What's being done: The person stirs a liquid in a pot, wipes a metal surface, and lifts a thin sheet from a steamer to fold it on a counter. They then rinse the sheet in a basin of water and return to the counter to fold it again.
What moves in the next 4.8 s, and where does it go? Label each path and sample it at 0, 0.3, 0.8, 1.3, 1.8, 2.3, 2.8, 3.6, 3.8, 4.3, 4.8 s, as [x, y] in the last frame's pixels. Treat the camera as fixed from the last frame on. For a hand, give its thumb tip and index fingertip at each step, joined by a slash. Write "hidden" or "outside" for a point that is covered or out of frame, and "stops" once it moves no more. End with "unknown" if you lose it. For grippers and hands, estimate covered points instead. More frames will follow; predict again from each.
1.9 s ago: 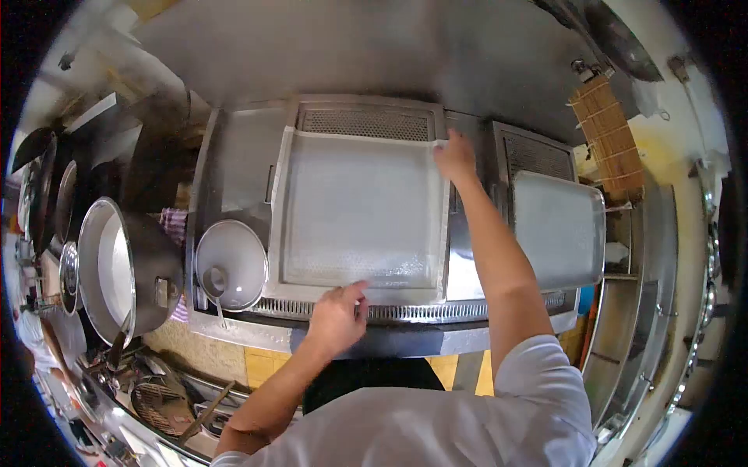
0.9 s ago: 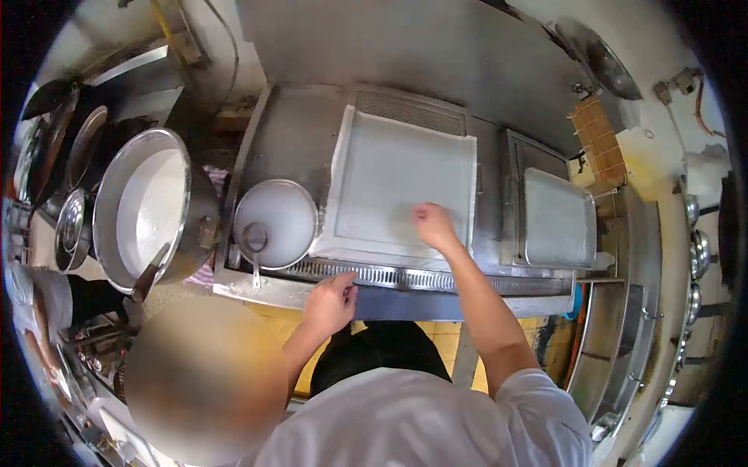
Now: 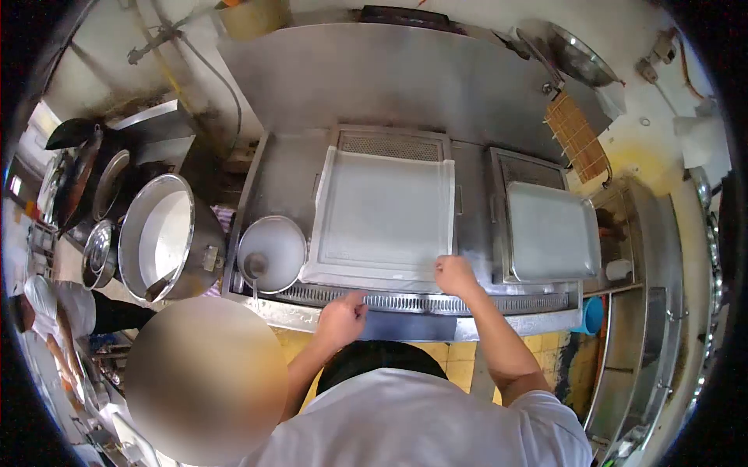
large metal ladle with wooden handle: [165, 280] [165, 280] [165, 280] [158, 241] [160, 263] [182, 243] [177, 255] [170, 250] [177, 249] [192, 250] [147, 205]
left hand: [362, 309]/[362, 298] [350, 307]/[351, 296] [168, 325]/[163, 317] [150, 300]/[152, 294] [156, 295]/[155, 292] [152, 297]/[153, 294] [154, 297]/[154, 294] [155, 296]/[153, 292] [156, 297]/[152, 292] [207, 267]/[200, 264] [115, 190]/[108, 186]
right hand: [437, 270]/[437, 267] [378, 296]/[378, 292] [167, 314]/[137, 291] [144, 249]/[148, 246] [138, 279]/[144, 276] [182, 268]/[175, 251] [156, 260]/[161, 258] [180, 278]/[188, 279] [196, 285]/[198, 278] [221, 273]/[218, 265] [237, 286]/[255, 284]

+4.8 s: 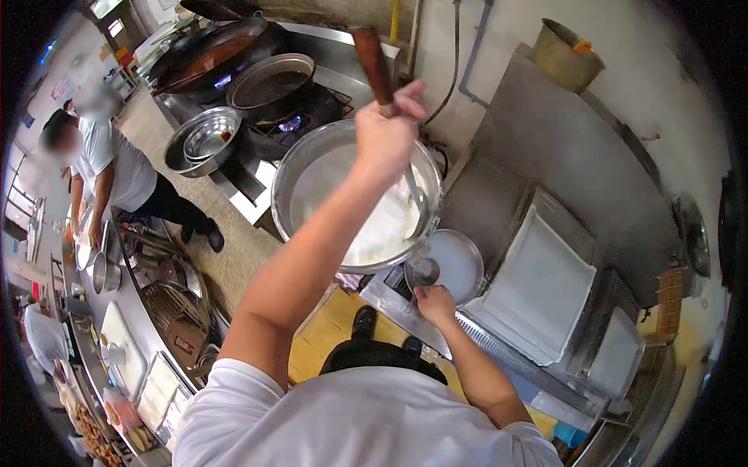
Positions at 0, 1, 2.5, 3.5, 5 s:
large metal ladle with wooden handle: [404, 161] [270, 152] [302, 223] stops
small metal measuring cup with handle: [425, 272] [468, 164] [392, 174] [571, 304] [591, 281]
left hand: [411, 123]/[419, 115] [245, 131]/[239, 127] [287, 257]/[269, 246] [509, 342]/[510, 337] [488, 330]/[489, 322]
right hand: [414, 289]/[426, 294] [457, 196]/[450, 198] [414, 196]/[412, 201] [569, 322]/[567, 326] [580, 301]/[585, 296]

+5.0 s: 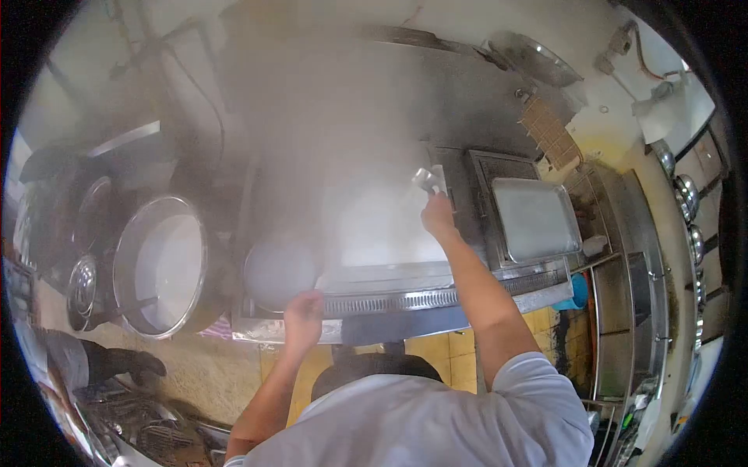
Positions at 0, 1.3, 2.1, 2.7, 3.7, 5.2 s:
small metal measuring cup with handle: [425, 181] [426, 208] [343, 257] [272, 289] stops
peaked stainless steel steamer lid: hidden hidden hidden outside outside [421, 334]
crumpled off-white rag: hidden hidden hidden outside outside [430, 345]
left hand: [320, 304]/[319, 295] [331, 245]/[312, 242] [296, 309]/[295, 306] [321, 379]/[313, 376] outside [447, 390]/[420, 382]
right hand: [427, 207]/[430, 199] [448, 238]/[441, 219] [360, 290]/[350, 278] [298, 317]/[298, 314] outside [430, 329]/[437, 315]

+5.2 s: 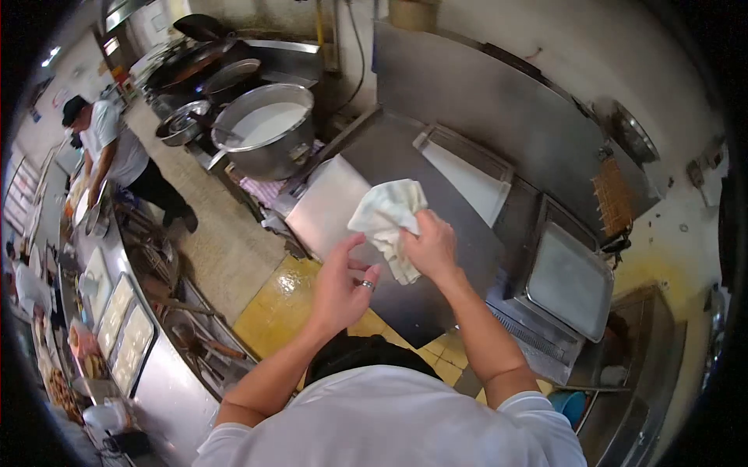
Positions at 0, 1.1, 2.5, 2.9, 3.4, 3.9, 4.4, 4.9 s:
peaked stainless steel steamer lid: [395, 231] [445, 172] [447, 190] stops
crumpled off-white rag: [392, 222] [456, 150] [458, 163] stops
left hand: [377, 270]/[362, 239] [366, 176]/[367, 165] [407, 214]/[409, 208] [473, 273]/[473, 270] [447, 266]/[471, 269] [330, 386]/[327, 379] outside outside
right hand: [404, 230]/[416, 223] [461, 150]/[474, 155] [479, 216]/[488, 212] [537, 283]/[535, 289] [461, 291]/[462, 267] [333, 372]/[331, 360] outside/[266, 464] [234, 465]/[234, 463]

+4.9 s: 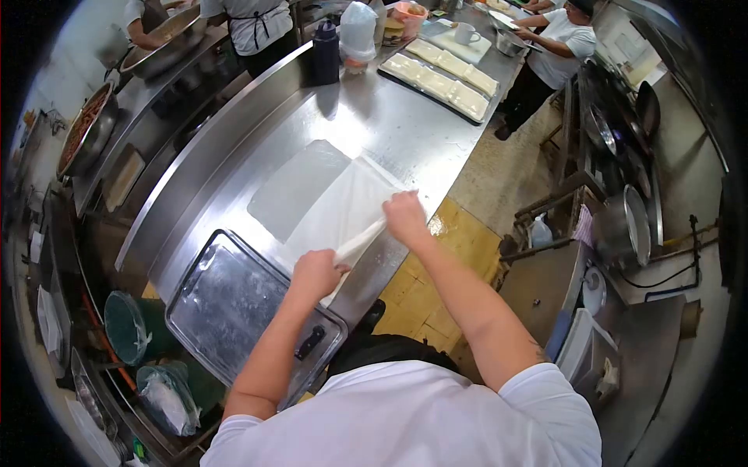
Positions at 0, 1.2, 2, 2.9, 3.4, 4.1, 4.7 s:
thin white cloth sheet: [348, 219] [547, 403] outside outside outside outside outside
left hand: [344, 268]/[331, 262] [515, 363]/[524, 361] outside outside/[521, 465] outside outside outside
right hand: [391, 214]/[392, 214] [519, 420]/[524, 415] outside outside outside outside outside

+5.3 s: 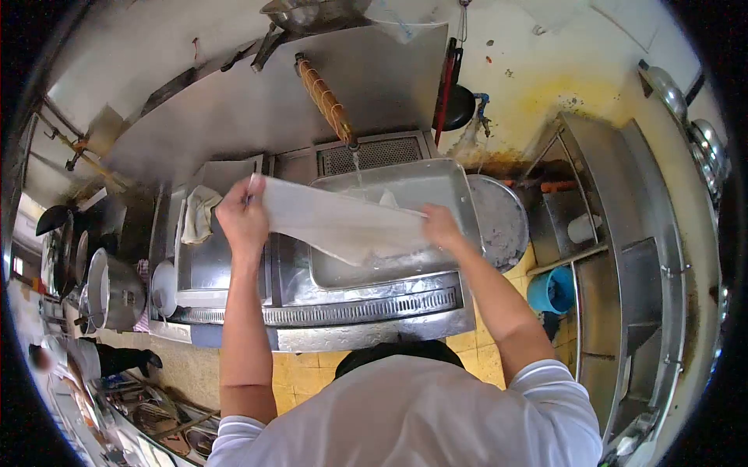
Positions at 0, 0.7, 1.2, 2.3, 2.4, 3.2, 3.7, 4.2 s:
thin white cloth sheet: [345, 224] [373, 228] [349, 214] [356, 219] [366, 231] [359, 233] [357, 227] [339, 231]
left hand: [257, 188]/[261, 181] [361, 168]/[361, 168] [307, 170]/[316, 159] [292, 191]/[300, 178] [323, 191]/[333, 177] [390, 189]/[384, 178] [363, 170]/[360, 174] [329, 164]/[325, 162]
right hand: [426, 220]/[420, 214] [369, 194]/[365, 192] [363, 198]/[356, 193] [397, 187]/[391, 184] [347, 191]/[336, 184] [374, 182]/[374, 176] [366, 176]/[361, 165] [348, 199]/[347, 200]

